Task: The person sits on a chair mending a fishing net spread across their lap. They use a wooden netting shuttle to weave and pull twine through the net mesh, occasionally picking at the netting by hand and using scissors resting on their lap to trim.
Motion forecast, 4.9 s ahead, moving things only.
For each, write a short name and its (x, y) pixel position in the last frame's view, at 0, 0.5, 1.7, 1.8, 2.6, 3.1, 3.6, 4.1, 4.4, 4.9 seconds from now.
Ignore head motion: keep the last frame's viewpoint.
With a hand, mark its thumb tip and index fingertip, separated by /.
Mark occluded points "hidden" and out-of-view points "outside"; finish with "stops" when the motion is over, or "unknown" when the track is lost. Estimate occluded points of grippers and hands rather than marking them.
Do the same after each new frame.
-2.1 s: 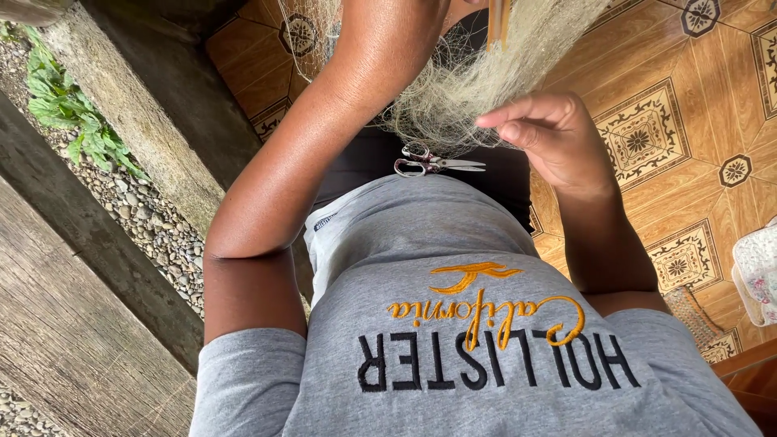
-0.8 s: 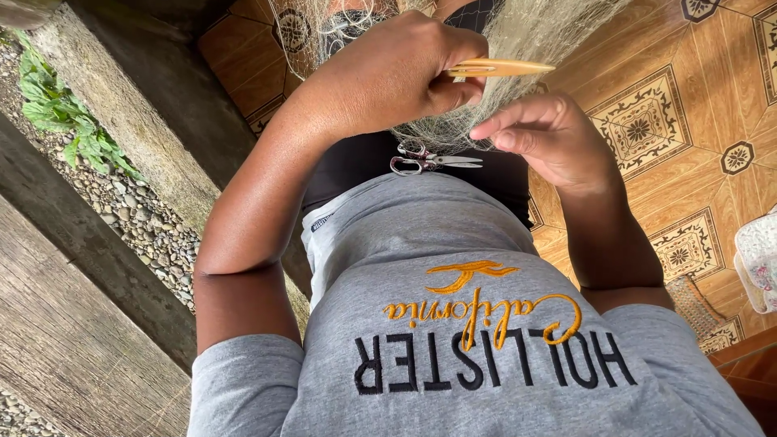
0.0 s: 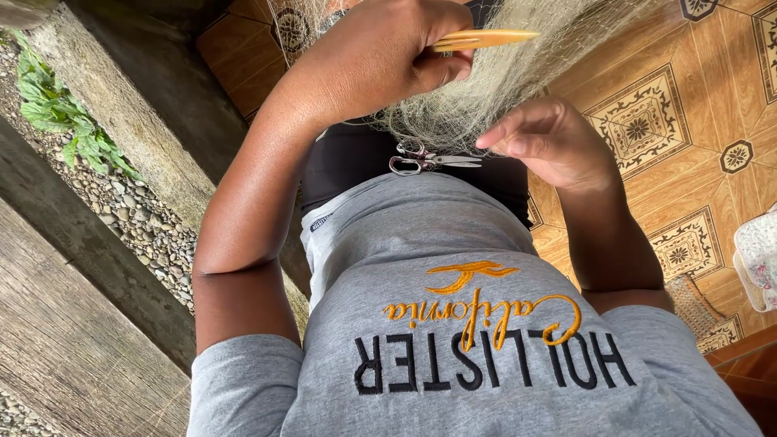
wooden netting shuttle: (469, 40) (459, 73) (493, 47) (495, 47) (476, 83) (454, 74) (470, 106) (463, 99) (467, 96) (476, 104)
pale fishing net: (480, 87) (488, 89) (506, 88) (512, 88) (497, 63) (499, 80) (484, 74) (484, 69) stops
left hand: (460, 72)/(456, 60) (452, 113)/(444, 91) (498, 75)/(493, 91) (501, 76)/(493, 92) (487, 112)/(493, 82) (482, 105)/(476, 86) (478, 131)/(471, 118) (477, 112)/(467, 115) (481, 112)/(470, 114) (487, 122)/(474, 120)
right hand: (512, 149)/(491, 142) (505, 153)/(495, 144) (506, 158)/(482, 151) (507, 157)/(483, 151) (518, 135)/(494, 127) (515, 141)/(495, 133) (495, 158)/(478, 151) (506, 126)/(489, 120) (504, 131)/(493, 119) (504, 137)/(493, 128)

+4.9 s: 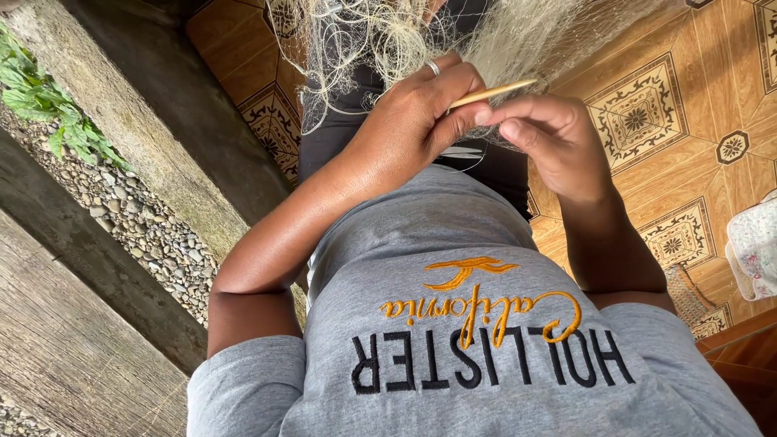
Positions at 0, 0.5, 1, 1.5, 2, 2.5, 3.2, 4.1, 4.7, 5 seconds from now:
wooden netting shuttle: (477, 96) (480, 93) (484, 85) (482, 75) (476, 67) (457, 92) (457, 105) (440, 107) (466, 124) (477, 128)
pale fishing net: (488, 55) (489, 47) (491, 46) (494, 49) (497, 65) (486, 58) (476, 58) (475, 63) (466, 62) (466, 57)
left hand: (487, 115)/(474, 113) (482, 103)/(479, 95) (485, 98)/(477, 93) (490, 86)/(478, 88) (497, 81)/(484, 81) (496, 127)/(467, 102) (476, 125)/(463, 119) (468, 121)/(455, 117) (490, 144)/(502, 118) (484, 143)/(490, 117)
right hand: (504, 130)/(493, 121) (517, 110)/(505, 111) (515, 103)/(502, 102) (501, 125)/(491, 118) (505, 127)/(498, 122) (528, 118)/(503, 112) (530, 110)/(502, 81) (535, 109)/(513, 79) (528, 117)/(510, 85) (522, 122)/(500, 89)

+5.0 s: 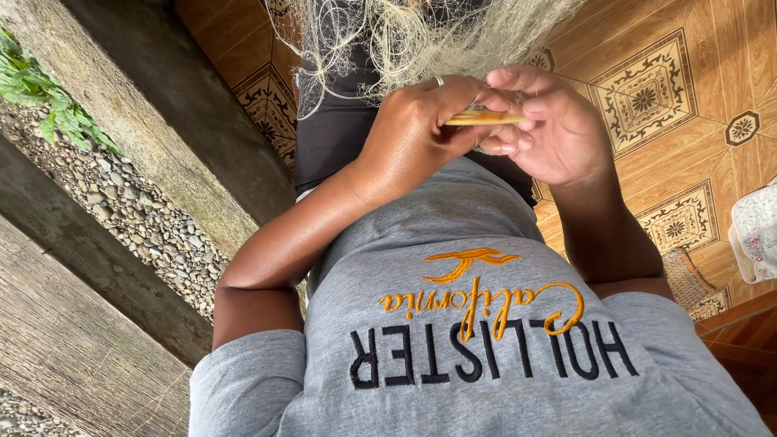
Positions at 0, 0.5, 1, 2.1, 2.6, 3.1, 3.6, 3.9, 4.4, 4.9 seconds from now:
wooden netting shuttle: (476, 119) (454, 105) (437, 117) (434, 113) (485, 162) (425, 98) (419, 85) (418, 46) (450, 4) (424, 65)
pale fishing net: (464, 44) (464, 44) (464, 51) (463, 55) (460, 60) (466, 51) (475, 48) (493, 51) (490, 70) (489, 42)
left hand: (483, 133)/(489, 107) (486, 118)/(481, 106) (475, 135)/(460, 132) (472, 149)/(469, 145) (478, 169)/(492, 164) (470, 130)/(469, 127) (468, 119)/(465, 117) (473, 85)/(470, 78) (511, 36)/(510, 35) (470, 107)/(471, 100)
right hand: (523, 111)/(499, 77) (529, 106)/(505, 68) (529, 103)/(509, 71) (522, 89)/(521, 57) (537, 82)/(537, 44) (526, 85)/(528, 47) (526, 96)/(527, 65) (533, 99)/(531, 64) (557, 73)/(553, 21) (529, 100)/(523, 93)

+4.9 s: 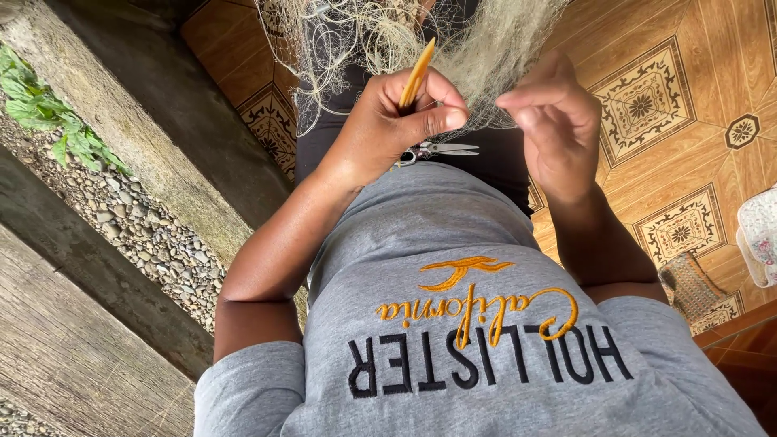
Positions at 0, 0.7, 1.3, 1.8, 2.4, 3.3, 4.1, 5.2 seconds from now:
wooden netting shuttle: (414, 81) (428, 96) (437, 98) (433, 79) (380, 58) (375, 65) (381, 76) (392, 82)
pale fishing net: (476, 58) (482, 65) (487, 58) (485, 72) (453, 77) (443, 75) (445, 75) (452, 71)
left hand: (460, 120)/(460, 114) (466, 111)/(462, 76) (474, 109)/(476, 65) (468, 88)/(458, 96) (416, 63)/(409, 72) (412, 71)/(399, 80) (419, 81)/(412, 89) (429, 88)/(422, 95)
right hand: (517, 112)/(510, 105) (553, 84)/(556, 39) (544, 101)/(530, 83) (571, 75)/(553, 73) (552, 37)/outside (498, 74)/(469, 88) (501, 91)/(457, 75) (476, 83)/(482, 77)

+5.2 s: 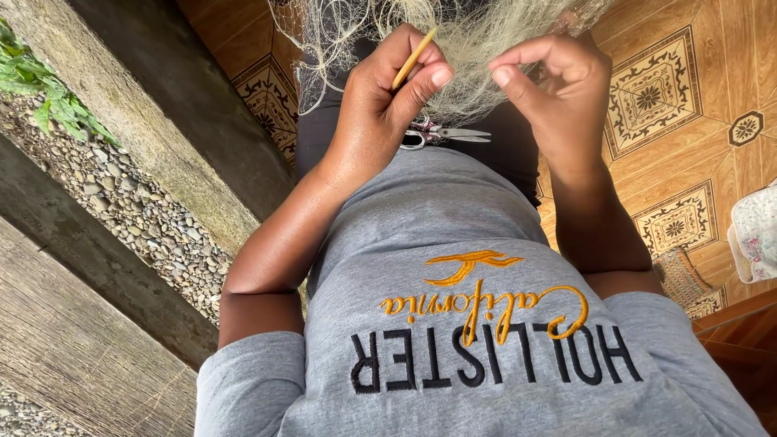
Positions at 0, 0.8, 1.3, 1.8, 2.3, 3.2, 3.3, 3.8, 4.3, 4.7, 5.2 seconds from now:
wooden netting shuttle: (409, 64) (405, 58) (427, 134) (462, 109) (424, 59) (396, 19) (391, 23) (402, 28) (409, 31) (414, 30) (412, 24)
left hand: (448, 73)/(440, 80) (450, 72)/(422, 15) (432, 156)/(420, 126) (450, 122)/(440, 106) (471, 94)/(457, 34) (431, 44)/(430, 51) (423, 45)/(425, 55) (432, 44)/(433, 52) (439, 42)/(439, 49) (445, 39)/(440, 48) (439, 27)/(440, 39)
right hand: (493, 70)/(500, 63) (531, 78)/(538, 65) (523, 76)/(530, 67) (509, 100)/(513, 95) (499, 108)/(504, 102) (513, 69)/(518, 63) (517, 64)/(517, 60) (524, 64)/(511, 68) (522, 66)/(484, 49) (528, 76)/(511, 66) (533, 63)/(521, 60)

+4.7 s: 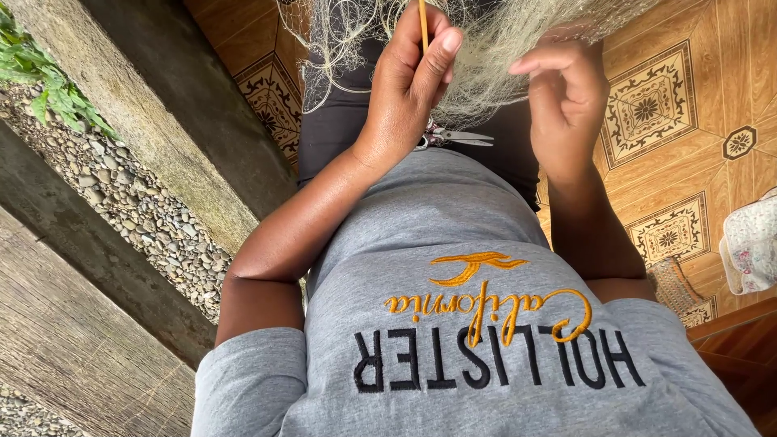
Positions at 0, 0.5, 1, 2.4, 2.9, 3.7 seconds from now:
wooden netting shuttle: (424, 27) (422, 21) (444, 16) (369, 41) (477, 84) (478, 90)
pale fishing net: (482, 63) (483, 61) (492, 62) (468, 57) (491, 39) (492, 40)
left hand: (455, 37)/(450, 47) (449, 24)/(449, 37) (471, 19)/(474, 30) (411, 58)/(415, 23) (452, 104)/(456, 83) (463, 96)/(454, 82)
right hand: (535, 78)/(519, 67) (541, 65)/(529, 62) (542, 61)/(511, 19) (518, 70)/(522, 58) (517, 77)/(517, 66) (501, 94)/(507, 100)

